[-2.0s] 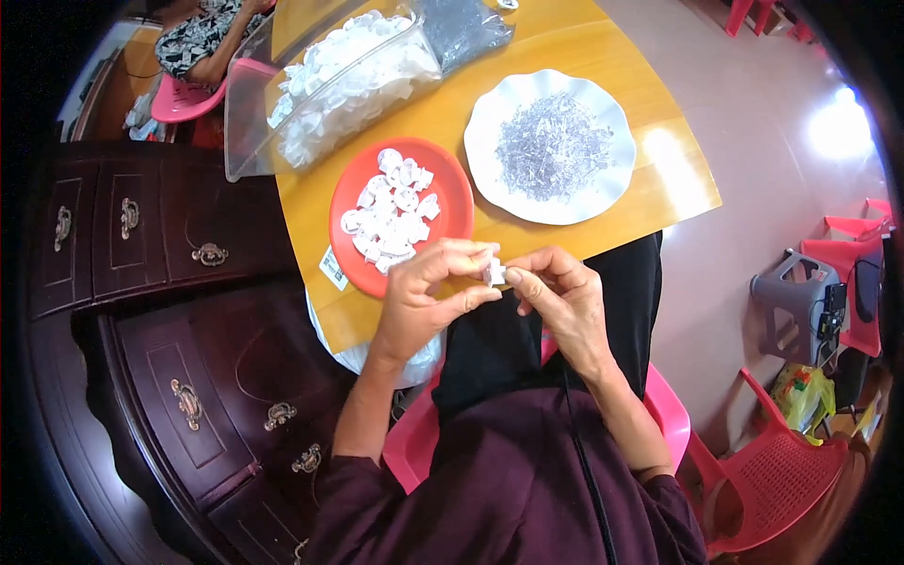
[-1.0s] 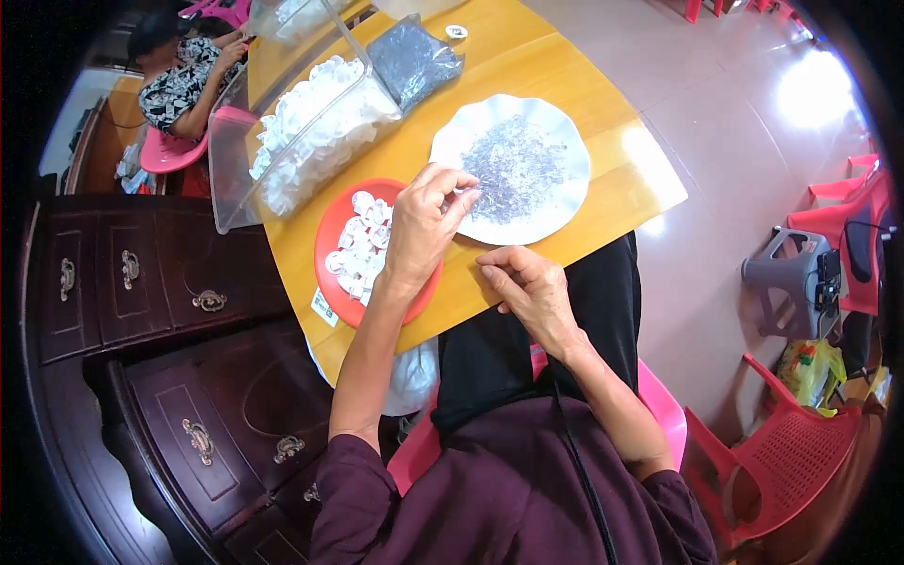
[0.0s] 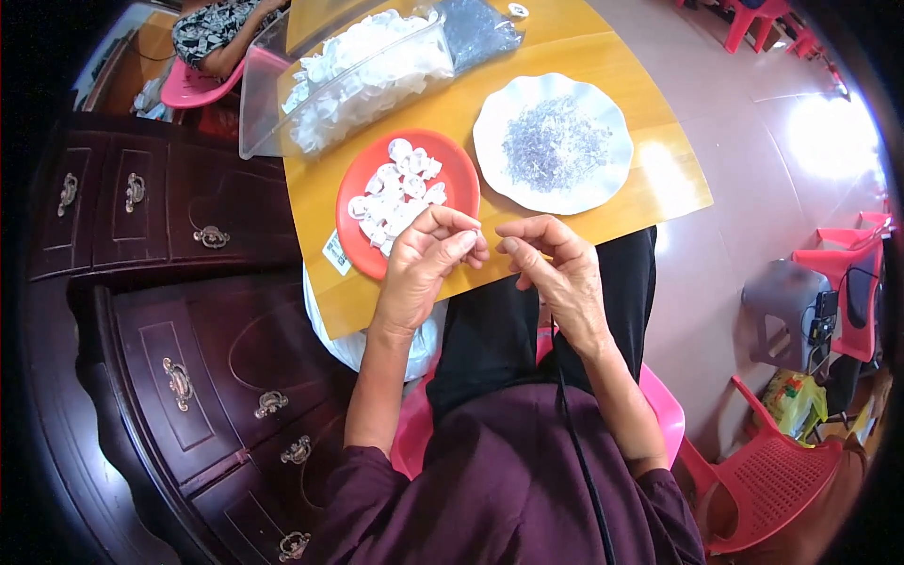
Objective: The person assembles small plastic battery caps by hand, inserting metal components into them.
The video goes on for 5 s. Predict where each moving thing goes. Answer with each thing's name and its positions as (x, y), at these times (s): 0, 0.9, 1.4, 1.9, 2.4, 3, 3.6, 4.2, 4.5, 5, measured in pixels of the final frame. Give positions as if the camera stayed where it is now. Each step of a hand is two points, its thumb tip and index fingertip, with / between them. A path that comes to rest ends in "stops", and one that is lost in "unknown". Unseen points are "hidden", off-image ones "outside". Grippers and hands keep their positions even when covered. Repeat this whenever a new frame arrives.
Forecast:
white plastic battery cap: hidden hidden (446, 223) (463, 246) (468, 251) (469, 258) (485, 268) (501, 276) (503, 244) hidden
small metal pin: (480, 233) (501, 247) (492, 252) (489, 254) (489, 256) (492, 263) hidden hidden hidden hidden
left hand: (465, 235)/(471, 224) (437, 208)/(431, 193) (432, 231)/(434, 223) (450, 260)/(456, 241) (454, 267)/(457, 247) (465, 279)/(456, 269) (480, 292)/(469, 269) (498, 303)/(497, 276) (488, 257)/(487, 228) (408, 77)/(411, 44)
right hand: (508, 242)/(502, 231) (514, 245)/(511, 252) (509, 255)/(503, 249) (499, 264)/(498, 244) (499, 266)/(498, 252) (504, 276)/(509, 261) (505, 278)/(509, 261) (521, 281)/(519, 279) (522, 266)/(519, 257) (532, 250)/(529, 239)

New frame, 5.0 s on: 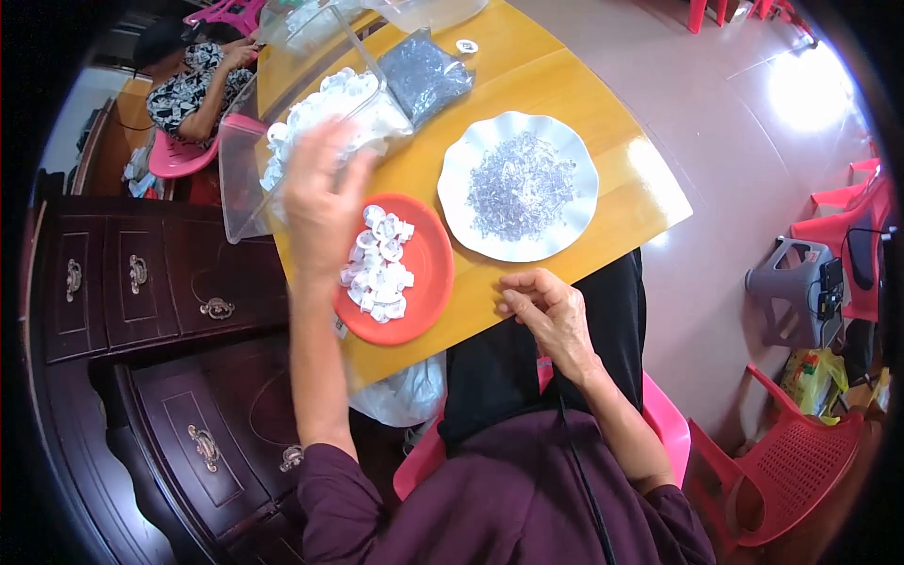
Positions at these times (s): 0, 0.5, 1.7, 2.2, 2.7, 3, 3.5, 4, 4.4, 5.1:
white plastic battery cap: hidden hidden hidden hidden hidden hidden hidden (421, 323) (429, 331) (437, 335)
small metal pin: hidden hidden (501, 193) (476, 323) (462, 341) (472, 322) (489, 291) (445, 327) (443, 341) (450, 341)
left hand: (363, 151)/(357, 120) (506, 202)/(505, 191) (498, 199)/(490, 197) (468, 327)/(461, 325) (450, 346)/(444, 341) (411, 274)/(406, 262) (401, 247)/(394, 220) (424, 344)/(409, 301) (433, 355)/(414, 310) (441, 358)/(425, 316)
right hand: (511, 295)/(509, 285) (508, 298)/(506, 286) (510, 298)/(506, 290) (487, 327)/(487, 312) (474, 345)/(478, 335) (498, 297)/(497, 298) (495, 295)/(495, 297) (458, 337)/(462, 329) (455, 348)/(454, 337) (462, 348)/(464, 339)

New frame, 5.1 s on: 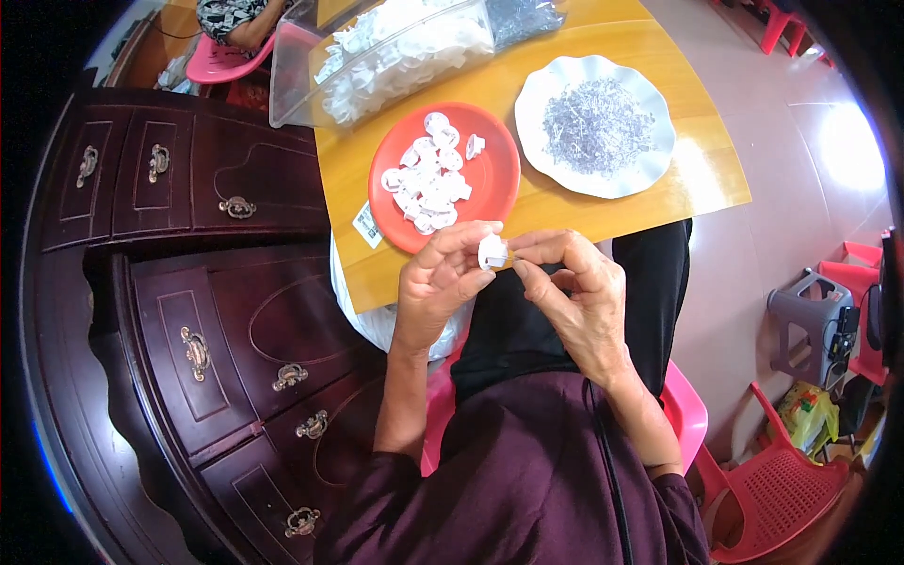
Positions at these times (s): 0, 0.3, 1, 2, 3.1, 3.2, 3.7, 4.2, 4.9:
white plastic battery cap: (492, 251) (497, 257) (512, 270) hidden hidden hidden hidden hidden hidden
small metal pin: hidden hidden hidden hidden hidden hidden hidden (574, 125) (532, 273)
left hand: (489, 278)/(483, 228) (494, 285)/(489, 233) (509, 299)/(506, 250) (345, 30)/outside (594, 142)/(603, 125) (599, 145)/(610, 127) (594, 136)/(601, 123) (563, 134)/(565, 127) (518, 267)/(542, 264)
right hand: (520, 268)/(524, 258) (526, 270)/(530, 257) (534, 272)/(533, 266) (569, 220)/(560, 216) (559, 220)/(551, 218) (558, 220)/(550, 218) (558, 222)/(550, 217) (561, 221)/(553, 217) (541, 280)/(533, 259)

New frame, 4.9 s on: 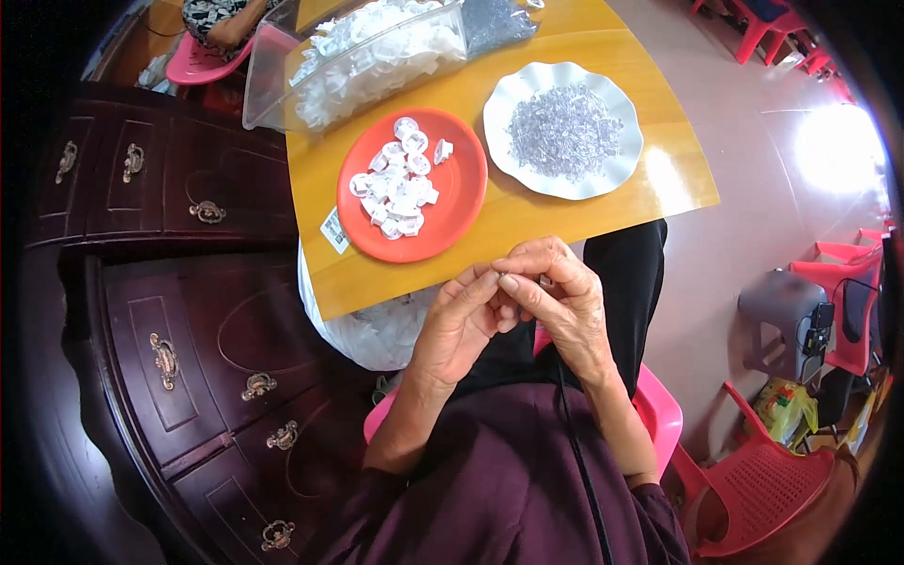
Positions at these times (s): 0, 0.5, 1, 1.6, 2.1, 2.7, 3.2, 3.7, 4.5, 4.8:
white plastic battery cap: (442, 151) (442, 151) (442, 151) (442, 151) (434, 180) (460, 252) (467, 254) (470, 256) (491, 260) (476, 277)
small metal pin: (499, 275) (491, 275) (479, 267) (517, 245) (516, 249) (482, 255) (485, 259) (490, 260) hidden hidden
left hand: (485, 269)/(508, 267) (487, 282)/(479, 271) (467, 267)/(467, 259) (441, 156)/(425, 137) (445, 198)/(431, 168) (444, 264)/(436, 235) (456, 269)/(453, 233) (457, 271)/(455, 235) (489, 286)/(483, 249) (474, 302)/(465, 260)
right hand: (507, 283)/(500, 261) (498, 286)/(504, 276) (491, 274)/(488, 267) (529, 252)/(524, 247) (529, 256)/(525, 249) (497, 262)/(496, 255) (496, 264)/(496, 261) (500, 268)/(499, 262) (513, 268)/(513, 264) (497, 275)/(494, 273)

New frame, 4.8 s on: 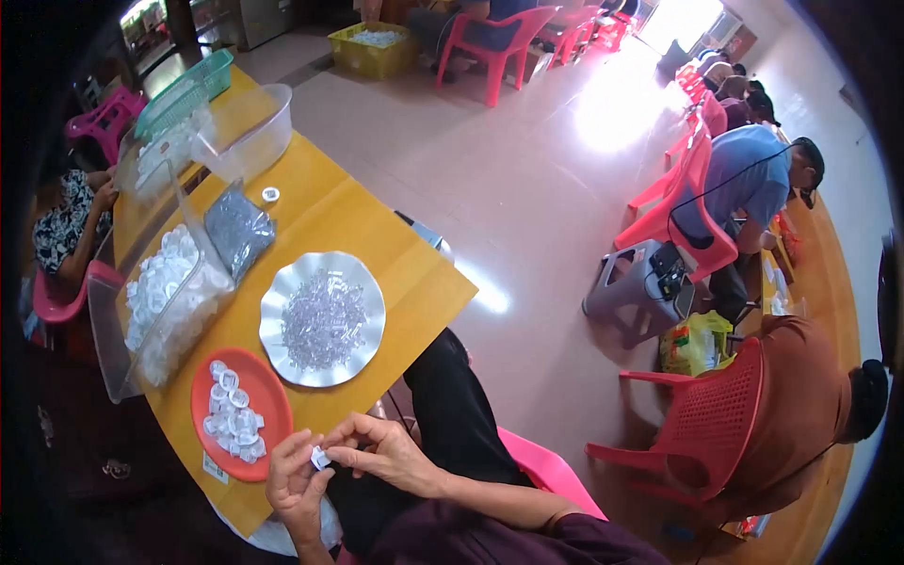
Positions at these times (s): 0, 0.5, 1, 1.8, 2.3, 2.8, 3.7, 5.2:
white plastic battery cap: (321, 458) (325, 454) (321, 411) hidden hidden hidden hidden hidden
small metal pin: hidden hidden hidden hidden hidden hidden (310, 407) (308, 445)
left hand: (333, 473)/(307, 448) (344, 469)/(318, 452) (317, 424)/(304, 402) (329, 359)/(323, 323) (317, 338)/(314, 329) (301, 321)/(304, 310) (297, 395)/(289, 390) (290, 438)/(283, 435)
right hand: (333, 450)/(333, 447) (335, 450)/(339, 452) (343, 408)/(338, 403) (344, 413)/(341, 405) (345, 415)/(342, 406) (345, 415)/(344, 406) (326, 411)/(321, 404) (320, 442)/(319, 451)

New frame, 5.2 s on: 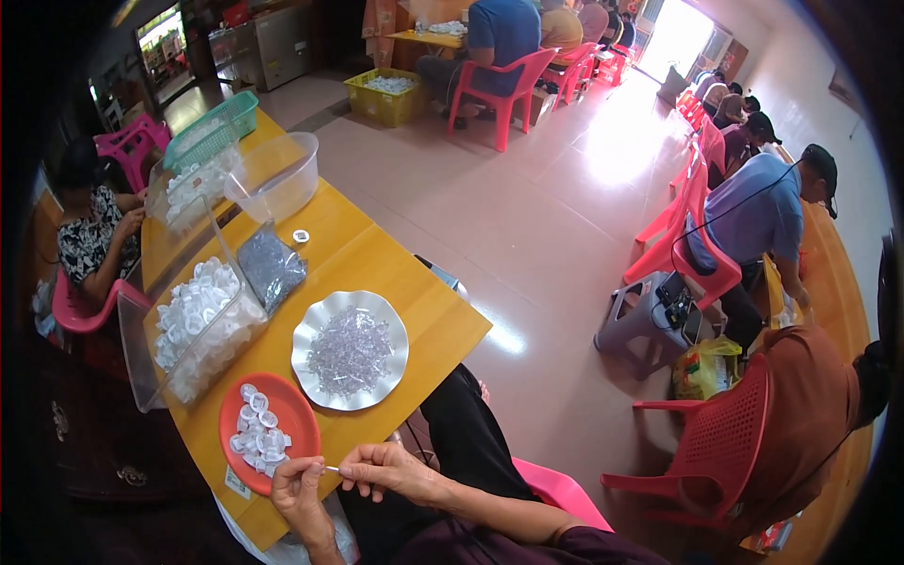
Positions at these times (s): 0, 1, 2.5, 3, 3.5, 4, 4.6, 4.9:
white plastic battery cap: hidden hidden hidden (286, 460) (315, 470) (318, 471) (321, 471) (325, 473)
small metal pin: (332, 469) (352, 464) hidden (331, 456) (328, 475) (331, 475) (335, 473) (338, 470)
left hand: (314, 463)/(308, 460) (342, 467)/(343, 466) (279, 457)/(270, 455) (276, 470)/(275, 464) (304, 475)/(304, 474) (309, 476)/(306, 474) (316, 477)/(312, 474) (324, 486)/(317, 476)
right hand: (344, 465)/(342, 475) (356, 464)/(353, 460) (340, 458)/(341, 456) (341, 460)/(339, 456) (335, 479)/(333, 470) (337, 477)/(338, 471) (342, 476)/(344, 469) (346, 470)/(346, 466)

